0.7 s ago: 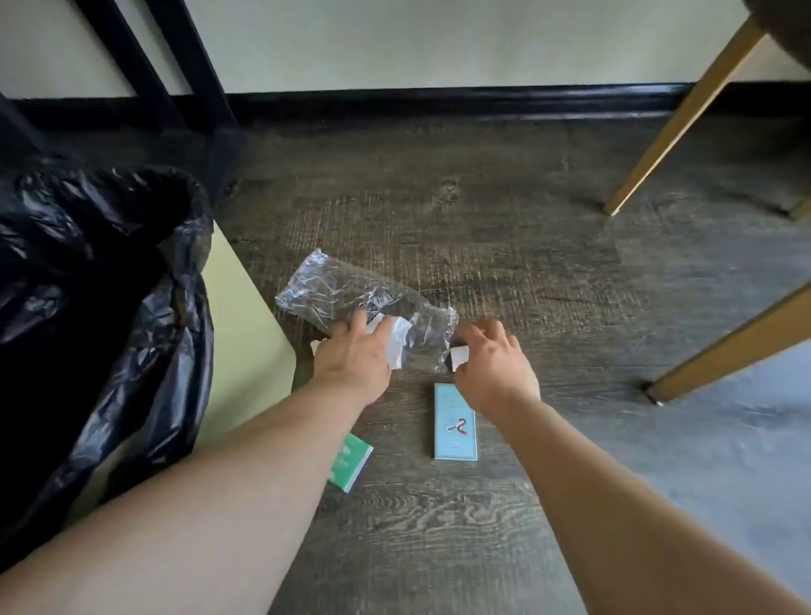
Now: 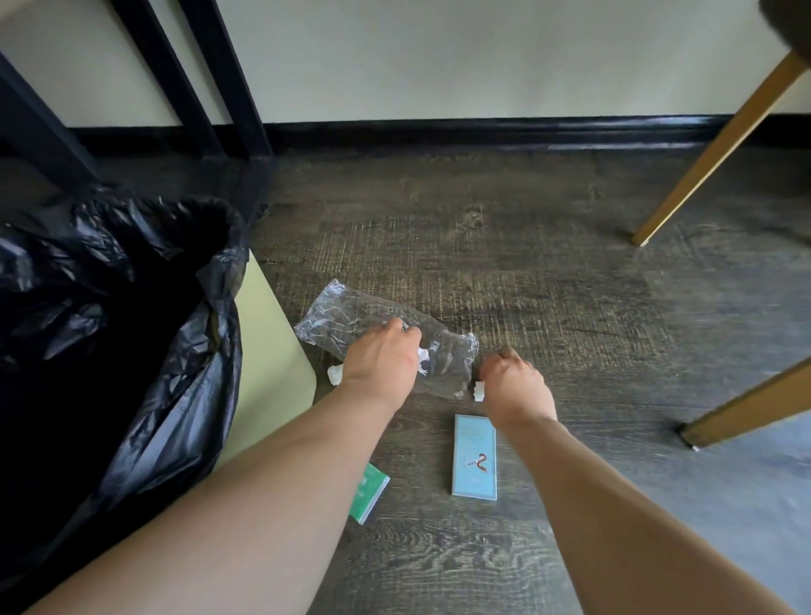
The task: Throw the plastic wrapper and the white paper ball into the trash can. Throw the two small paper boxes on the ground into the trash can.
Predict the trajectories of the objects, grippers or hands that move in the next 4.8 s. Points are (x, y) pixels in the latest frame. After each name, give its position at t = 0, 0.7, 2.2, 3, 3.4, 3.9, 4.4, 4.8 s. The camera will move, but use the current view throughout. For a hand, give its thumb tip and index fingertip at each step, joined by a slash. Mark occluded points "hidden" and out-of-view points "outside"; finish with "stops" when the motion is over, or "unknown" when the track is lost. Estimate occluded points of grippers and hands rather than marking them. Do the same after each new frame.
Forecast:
clear plastic wrapper: (378, 330) (378, 330) (391, 327) (342, 243) outside hidden hidden hidden
larger crumpled white paper: (421, 359) (57, 115) hidden hidden hidden hidden hidden hidden
small crumpled white paper: (480, 391) (204, 127) hidden hidden hidden hidden hidden hidden
left hand: (386, 353)/(402, 343) (13, 119)/(15, 103) (312, 374)/(297, 314) (310, 373)/(291, 317) (310, 373)/(276, 300) unknown
right hand: (514, 386)/(493, 373) (258, 133)/(228, 121) (399, 378)/(385, 351) (405, 256)/(396, 261) (31, 156)/(3, 211) unknown

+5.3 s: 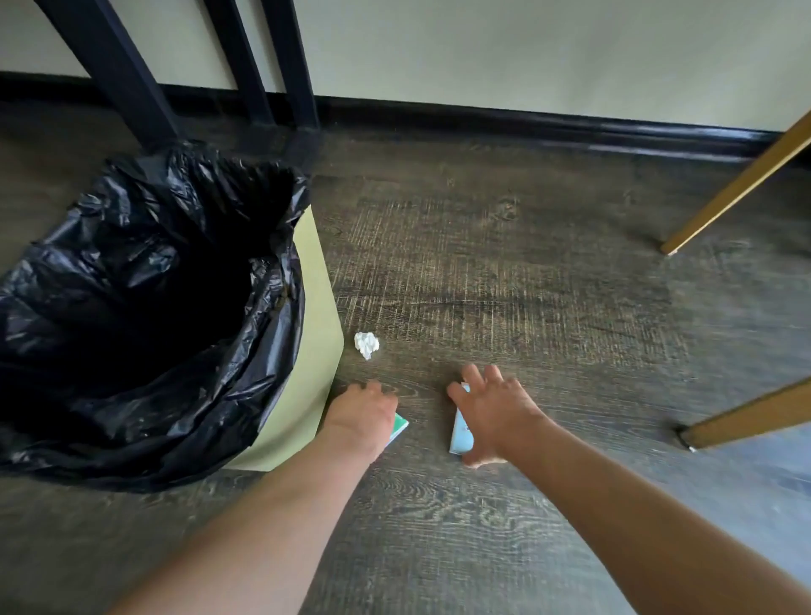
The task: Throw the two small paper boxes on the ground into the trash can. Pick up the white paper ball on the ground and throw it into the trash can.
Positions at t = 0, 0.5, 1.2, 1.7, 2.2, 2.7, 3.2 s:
white paper ball: (366, 344) (366, 344) (366, 344) (366, 344) (358, 343) (375, 281) (84, 80)
small green paper box: (395, 427) (453, 350) (134, 286) hidden hidden hidden hidden
light blue paper box: (464, 426) (466, 373) (165, 245) hidden hidden hidden hidden
left hand: (369, 432)/(382, 399) (407, 346)/(425, 336) (91, 302)/(136, 287) (280, 250)/(272, 148) (329, 393)/(309, 309) (334, 402)/(303, 312) (246, 312)/(249, 274)
right hand: (466, 464)/(458, 391) (467, 360)/(455, 344) (219, 204)/(177, 215) (371, 206)/(351, 160) (381, 350)/(355, 329) (387, 278)/(377, 273) (141, 100)/(138, 94)

